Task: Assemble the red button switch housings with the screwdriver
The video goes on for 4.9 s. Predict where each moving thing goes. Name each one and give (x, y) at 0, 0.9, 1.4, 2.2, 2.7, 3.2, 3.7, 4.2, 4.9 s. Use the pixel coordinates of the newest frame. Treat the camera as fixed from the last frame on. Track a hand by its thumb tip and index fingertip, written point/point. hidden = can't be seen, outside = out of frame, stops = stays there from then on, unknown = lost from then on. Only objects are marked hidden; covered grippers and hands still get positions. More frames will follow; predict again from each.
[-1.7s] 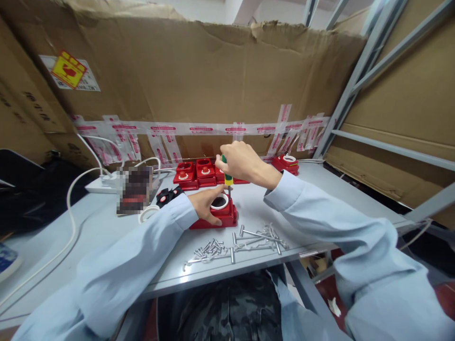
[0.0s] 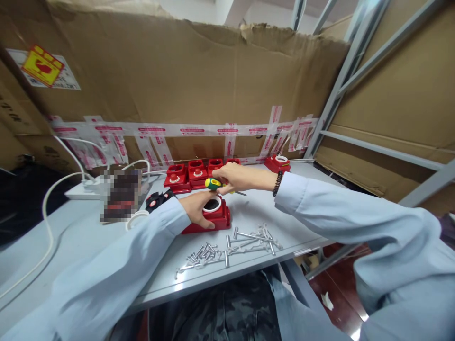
green and yellow screwdriver: (218, 186) (227, 173) (227, 175) (227, 177) (229, 178) (223, 178) (225, 175) (223, 174) (226, 177)
right hand: (219, 192)/(224, 186) (226, 169)/(229, 160) (222, 164)/(230, 163) (217, 165)/(222, 165) (217, 169)/(224, 164) (222, 179)/(211, 174) (229, 174)/(219, 167) (220, 167)/(214, 161) (218, 168)/(211, 149)

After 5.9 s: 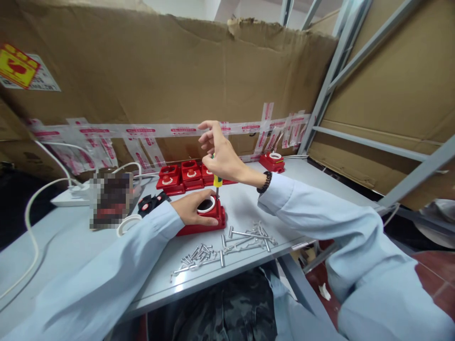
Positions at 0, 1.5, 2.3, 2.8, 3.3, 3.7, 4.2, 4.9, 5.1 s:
green and yellow screwdriver: (218, 179) (232, 162) (248, 165) (232, 181) (227, 194) (228, 195) (232, 184) (242, 175) (242, 177)
red switch housing cover with white ring: (202, 210) (202, 210) (202, 210) (202, 210) (202, 210) (202, 210) (202, 210) (200, 205) (198, 201)
red switch housing base: (203, 225) (203, 225) (203, 225) (203, 225) (203, 225) (203, 225) (203, 225) (202, 218) (201, 212)
left hand: (217, 222)/(217, 201) (224, 203)/(220, 196) (221, 200)/(218, 197) (219, 197)/(216, 195) unknown
right hand: (208, 157)/(199, 131) (222, 159)/(220, 162) (237, 164)/(234, 164) (225, 191)/(227, 188) (220, 214)/(221, 202) (220, 215)/(220, 201) (220, 197)/(227, 191) (226, 171)/(227, 172) (227, 170)/(230, 169)

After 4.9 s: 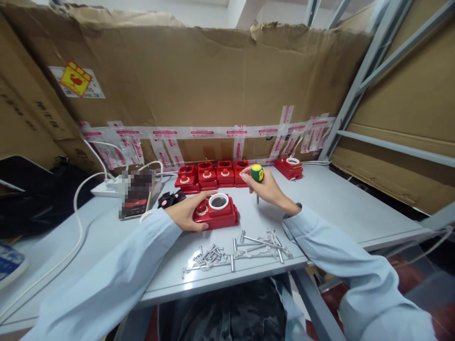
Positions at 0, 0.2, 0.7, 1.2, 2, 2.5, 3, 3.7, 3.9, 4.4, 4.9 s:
green and yellow screwdriver: (257, 180) (257, 182) (251, 182) (242, 185) (234, 188) (217, 197) (219, 194) (223, 190) (224, 189) (223, 183) (227, 185)
left hand: (207, 223)/(217, 192) (214, 217)/(213, 186) (209, 224)/(216, 193) (221, 226)/(218, 199) (221, 226)/(226, 193) (219, 227)/(225, 196) (218, 228)/(225, 195) (218, 227)/(224, 195) (217, 227)/(224, 193) (235, 194)/(223, 177) (236, 202)/(229, 184)
right hand: (241, 175)/(242, 175) (242, 174)/(245, 172) (244, 177)/(244, 168) (236, 180)/(244, 168) (215, 179)/(237, 176) (208, 186)/(211, 187) (214, 192)/(211, 192) (215, 190)/(205, 180) (217, 181)/(210, 178) (212, 177)/(208, 167) (217, 179)/(206, 167)

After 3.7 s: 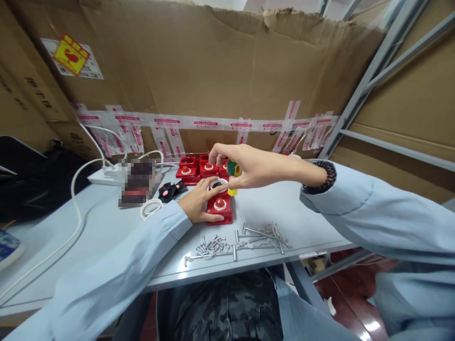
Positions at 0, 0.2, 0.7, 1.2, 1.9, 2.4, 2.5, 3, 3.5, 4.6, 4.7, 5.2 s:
green and yellow screwdriver: (232, 180) (234, 179) (232, 173) (238, 174) (238, 172) (238, 171) (237, 171) (234, 171) stops
left hand: (222, 218)/(229, 187) (221, 217)/(229, 185) (245, 184)/(232, 167) (246, 192)/(238, 174) (245, 190)/(242, 177) (243, 192)/(237, 181) (244, 192)/(237, 180) (242, 192)/(237, 178) (241, 193)/(236, 182) (238, 191)/(235, 179) (238, 190)/(235, 177) (237, 186)/(235, 177)
right hand: (225, 180)/(214, 169) (226, 171)/(220, 168) (222, 166)/(218, 156) (228, 168)/(218, 155) (232, 172)/(223, 157) (233, 173)/(224, 160) (232, 173)/(224, 160) (231, 174)/(223, 158) (231, 175)/(225, 165) (232, 172)/(223, 160) (232, 172)/(223, 159) (225, 171)/(225, 159)

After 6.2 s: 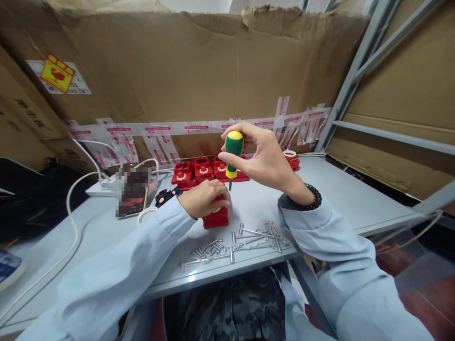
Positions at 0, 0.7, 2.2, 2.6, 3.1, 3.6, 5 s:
green and yellow screwdriver: (232, 159) (221, 170) (195, 192) (199, 194) (203, 192) (203, 190) (199, 186)
left hand: (229, 202)/(225, 205) (207, 217)/(210, 215) unknown
right hand: (222, 154)/(223, 142) (210, 167)/(213, 154) (187, 190)/(187, 185) (191, 183)/(184, 183) (190, 175)/(196, 175) (198, 182)/(190, 175) (193, 185)/(187, 171)

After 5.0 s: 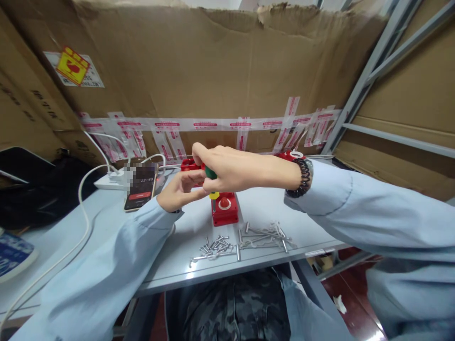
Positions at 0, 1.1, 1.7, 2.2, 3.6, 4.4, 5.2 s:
green and yellow screwdriver: (213, 183) (215, 175) (212, 175) (216, 176) (256, 148) (240, 159) (277, 175)
red switch housing cover with white ring: (225, 200) (225, 200) (225, 200) (225, 200) hidden (222, 189) (247, 158)
left hand: (216, 193)/(214, 185) (217, 198)/(218, 185) (220, 200)/(217, 189) (221, 202)/(218, 190) (227, 223)/(223, 220) (223, 185)/(220, 171) (228, 193)/(229, 185)
right hand: (206, 182)/(201, 168) (211, 180)/(205, 162) (210, 183)/(209, 168) (211, 185)/(207, 164) (247, 137)/(245, 121) (226, 160)/(230, 161) (254, 161)/(261, 165)

